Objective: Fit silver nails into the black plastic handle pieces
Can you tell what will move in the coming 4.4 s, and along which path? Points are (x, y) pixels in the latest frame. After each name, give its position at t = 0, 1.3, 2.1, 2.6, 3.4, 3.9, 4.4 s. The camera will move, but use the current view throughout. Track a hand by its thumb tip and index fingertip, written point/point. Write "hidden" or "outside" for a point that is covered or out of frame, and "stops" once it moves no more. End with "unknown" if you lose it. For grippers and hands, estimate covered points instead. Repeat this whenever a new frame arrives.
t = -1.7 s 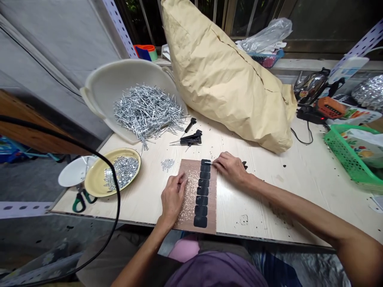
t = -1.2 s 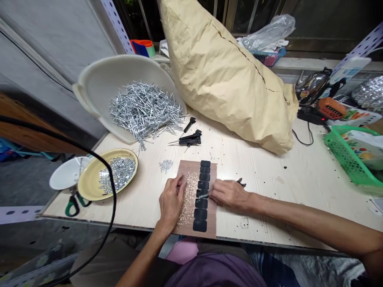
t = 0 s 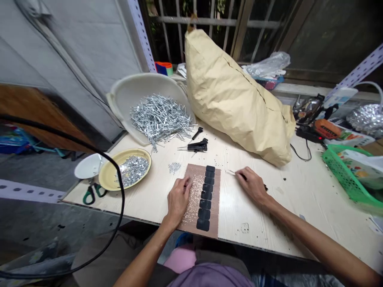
black plastic handle with metal pin: (198, 149) (217, 160) (203, 171) (206, 174) (209, 178) (211, 177) (212, 181)
left hand: (190, 183)/(191, 177) (169, 174)/(171, 173) (175, 171)/(175, 172) (177, 171)/(179, 172) (185, 171)/(187, 171) (187, 171)/(188, 172) (190, 172)/(191, 174)
right hand: (236, 176)/(234, 176) (207, 160)/(201, 155) (189, 172)/(184, 169) (192, 174)/(191, 174) (196, 175)/(197, 177) stops

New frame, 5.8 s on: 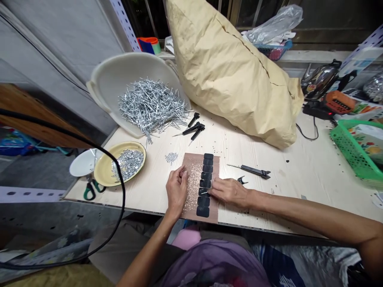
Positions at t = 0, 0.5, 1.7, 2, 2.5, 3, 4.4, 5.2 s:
black plastic handle with metal pin: (229, 185) (229, 171) hidden hidden (267, 170) stops
black plastic handle with metal pin: (197, 132) (197, 132) (200, 133) (210, 137) (210, 158) (212, 161) (214, 164) (213, 167)
left hand: (187, 172)/(186, 165) (187, 172)/(186, 165) (168, 172)/(169, 166) (170, 168)/(170, 165) (170, 165)/(171, 164) (172, 164)/(174, 164) (188, 158)/(189, 157) (187, 157)/(187, 158)
right hand: (214, 178)/(211, 181) (216, 167)/(216, 171) (193, 140)/(189, 141) (197, 138)/(193, 138) (199, 157)/(195, 157) (200, 161)/(196, 160) (199, 161)/(198, 161) (197, 164)/(197, 161)

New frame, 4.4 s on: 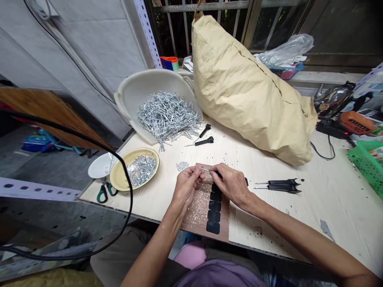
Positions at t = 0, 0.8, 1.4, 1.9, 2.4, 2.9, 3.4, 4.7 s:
right hand: (213, 173)/(212, 173) (211, 176)/(211, 172) (214, 175)/(215, 177) (211, 174)/(210, 178) (209, 173)/(209, 177) (206, 175)/(207, 173) (209, 173)/(209, 173) (211, 174)/(212, 178)

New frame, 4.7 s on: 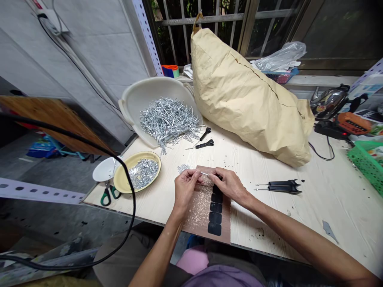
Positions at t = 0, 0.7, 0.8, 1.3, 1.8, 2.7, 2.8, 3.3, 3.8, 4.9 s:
black plastic handle with metal pin: (226, 181) (231, 174) (231, 174) (229, 176) (224, 180) (227, 178) (224, 180) (221, 180) (219, 179) (222, 176)
right hand: (211, 176)/(213, 180) (215, 174)/(212, 172) (214, 174)/(212, 173) (213, 176)/(213, 177) (210, 174)/(213, 180) (211, 174)/(212, 177) (209, 174)/(212, 181) (208, 174)/(208, 176) (208, 174)/(208, 175) (208, 172)/(206, 173)

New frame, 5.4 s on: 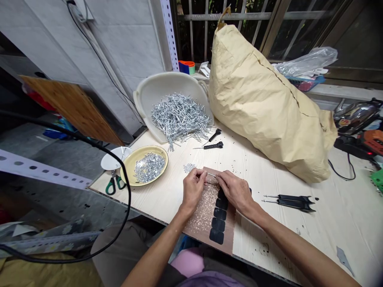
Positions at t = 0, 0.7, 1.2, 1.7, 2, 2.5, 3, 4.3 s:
black plastic handle with metal pin: (233, 183) (228, 187) (240, 184) (242, 188) (241, 189) (244, 190) (246, 191) (258, 191)
left hand: (208, 173)/(206, 176) (207, 172)/(206, 175) (207, 169)/(207, 171) (211, 175)/(210, 175) (211, 177)/(209, 172) (214, 177)/(212, 172) (214, 178)/(214, 176) (195, 157)/(196, 157)
right hand: (219, 179)/(216, 180) (214, 177)/(213, 185) (225, 179)/(223, 178) (229, 182)/(225, 178) (226, 183)/(223, 178) (226, 183)/(224, 180) (228, 185)/(225, 181) (245, 184)/(242, 182)

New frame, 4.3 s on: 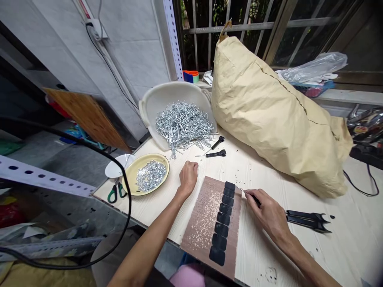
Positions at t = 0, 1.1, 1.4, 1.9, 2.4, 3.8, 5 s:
black plastic handle with metal pin: (263, 205) (243, 196) (244, 196) (241, 200) (236, 200) (239, 196) (239, 196)
left hand: (197, 165)/(198, 165) (211, 177)/(212, 177) (211, 181)/(213, 181) (215, 185)/(217, 184) (216, 184)/(214, 188) (212, 182)/(212, 182) (212, 182)/(213, 183)
right hand: (249, 197)/(245, 194) (228, 186)/(222, 180) (225, 190)/(221, 185) (225, 190)/(225, 195) (221, 192)/(221, 193) (222, 188)/(222, 189) (223, 188)/(222, 188)

